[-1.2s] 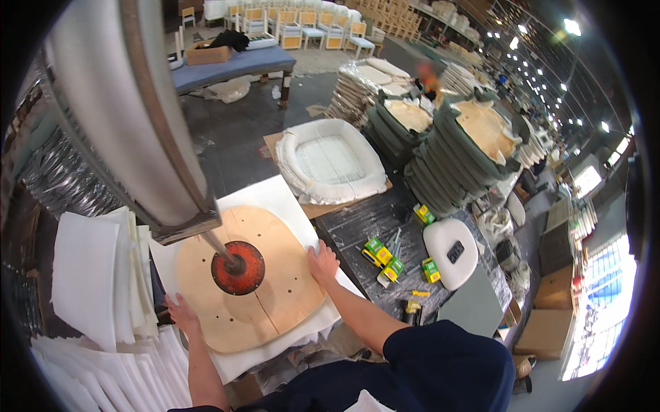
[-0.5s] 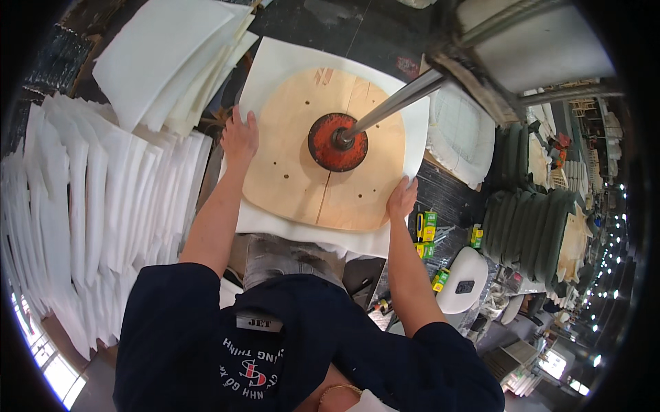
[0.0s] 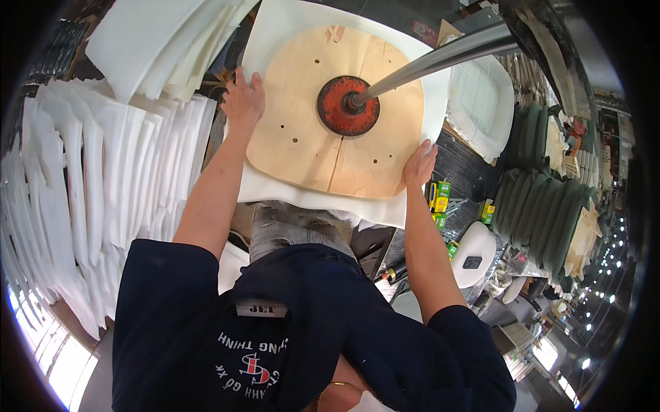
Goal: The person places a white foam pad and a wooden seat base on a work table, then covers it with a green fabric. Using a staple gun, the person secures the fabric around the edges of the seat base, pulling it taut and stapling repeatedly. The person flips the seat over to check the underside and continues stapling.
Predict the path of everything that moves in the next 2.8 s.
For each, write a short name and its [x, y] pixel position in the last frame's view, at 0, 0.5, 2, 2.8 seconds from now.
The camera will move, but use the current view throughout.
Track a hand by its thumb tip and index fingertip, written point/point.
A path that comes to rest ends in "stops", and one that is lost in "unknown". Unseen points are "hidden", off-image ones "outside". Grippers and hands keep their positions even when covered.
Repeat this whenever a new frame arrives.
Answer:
wooden seat base: [335, 111] [339, 113] [347, 114] [374, 134]
white foam pad: [335, 113] [338, 115] [350, 113] [372, 133]
yellow and black staple gun: [395, 271] [395, 271] [395, 271] [406, 262]
left hand: [256, 76]/[238, 69] [256, 76]/[238, 68] [301, 137]/[307, 117] [373, 183]/[379, 153]
right hand: [426, 141]/[436, 146] [418, 140]/[429, 147] [416, 209]/[428, 204] [393, 261]/[409, 266]

